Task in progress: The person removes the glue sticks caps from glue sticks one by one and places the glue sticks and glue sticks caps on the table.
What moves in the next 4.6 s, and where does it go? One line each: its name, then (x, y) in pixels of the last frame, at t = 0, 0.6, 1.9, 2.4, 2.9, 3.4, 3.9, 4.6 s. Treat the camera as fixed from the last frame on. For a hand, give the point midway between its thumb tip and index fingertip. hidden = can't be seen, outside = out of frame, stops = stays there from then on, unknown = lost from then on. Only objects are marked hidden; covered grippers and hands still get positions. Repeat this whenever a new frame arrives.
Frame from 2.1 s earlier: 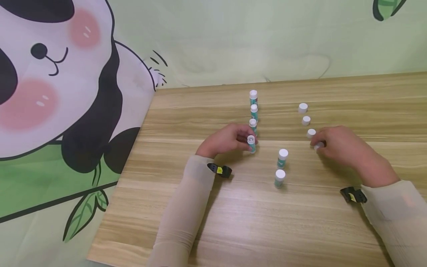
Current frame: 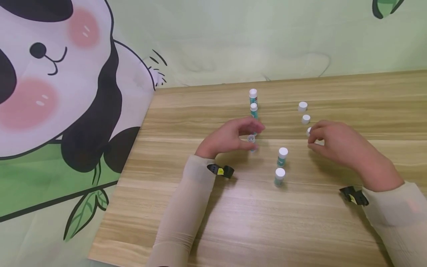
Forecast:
left hand: (255, 138) (258, 139) (265, 140) (267, 141) (269, 143) (272, 142) (274, 146) (275, 149)
right hand: (299, 146) (297, 146) (288, 145) (285, 146) (284, 147) (282, 147) (277, 149) (275, 153)

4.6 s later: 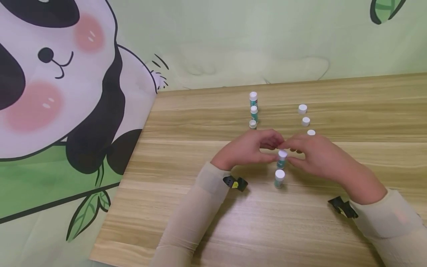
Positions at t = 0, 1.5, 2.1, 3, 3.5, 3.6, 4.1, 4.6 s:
green glue stick: (282, 162) (280, 158) (278, 152) (278, 149) stops
white glue stick cap: (283, 155) (284, 154) (284, 149) (286, 144) stops
right hand: (275, 154) (273, 154) (274, 148) (275, 145) stops

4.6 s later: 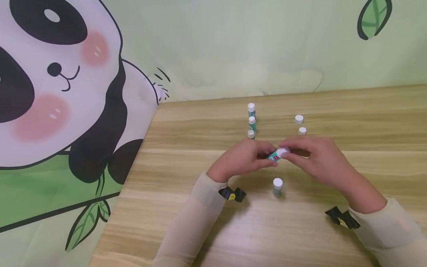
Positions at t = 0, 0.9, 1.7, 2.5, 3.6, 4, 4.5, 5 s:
green glue stick: (274, 156) (274, 159) (273, 160) (272, 160) (269, 157) (267, 159) (261, 158) (255, 161)
white glue stick cap: (283, 152) (281, 156) (281, 157) (282, 157) (288, 151) (290, 151) (292, 152) (294, 152)
left hand: (271, 159) (268, 162) (267, 164) (266, 165) (265, 160) (263, 161) (257, 161) (251, 163)
right hand: (273, 151) (273, 154) (273, 157) (272, 156) (280, 153) stops

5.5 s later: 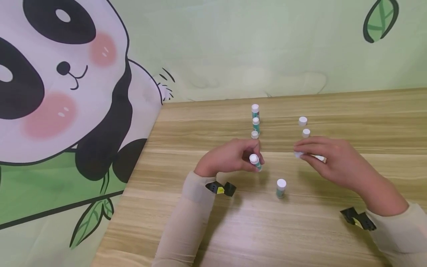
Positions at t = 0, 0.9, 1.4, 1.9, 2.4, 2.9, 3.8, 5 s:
green glue stick: (256, 162) (255, 164) (255, 164) (254, 165) (254, 167) (254, 168) (253, 171) (254, 174)
white glue stick cap: (299, 154) (302, 156) (308, 158) (313, 160) (317, 162) (320, 164) (324, 167) (327, 175)
left hand: (251, 163) (250, 165) (250, 164) (249, 166) (250, 168) (250, 169) (249, 172) (249, 175)
right hand: (288, 153) (289, 154) (298, 157) (302, 158) (306, 161) (308, 161) (312, 164) (311, 174)

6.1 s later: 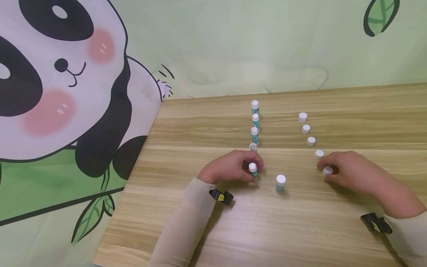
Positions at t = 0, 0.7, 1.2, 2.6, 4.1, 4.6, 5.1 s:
left hand: (253, 172) (256, 170) (257, 168) (262, 168) (266, 170) stops
right hand: (309, 169) (310, 165) (308, 165) (295, 172) (284, 175) (280, 176) (278, 177)

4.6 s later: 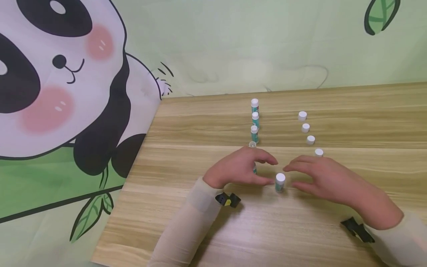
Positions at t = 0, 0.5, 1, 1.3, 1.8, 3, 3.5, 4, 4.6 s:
green glue stick with white cap: (280, 182) (280, 182) (280, 182) (280, 182) (280, 183) (279, 181) (278, 173) (275, 165) (274, 161)
left hand: (268, 171) (268, 170) (270, 170) (273, 170) (271, 171) (274, 170) (274, 169) (274, 166) (273, 163)
right hand: (279, 175) (277, 175) (273, 177) (272, 177) (268, 177) (271, 175) (271, 171) (271, 166) (274, 162)

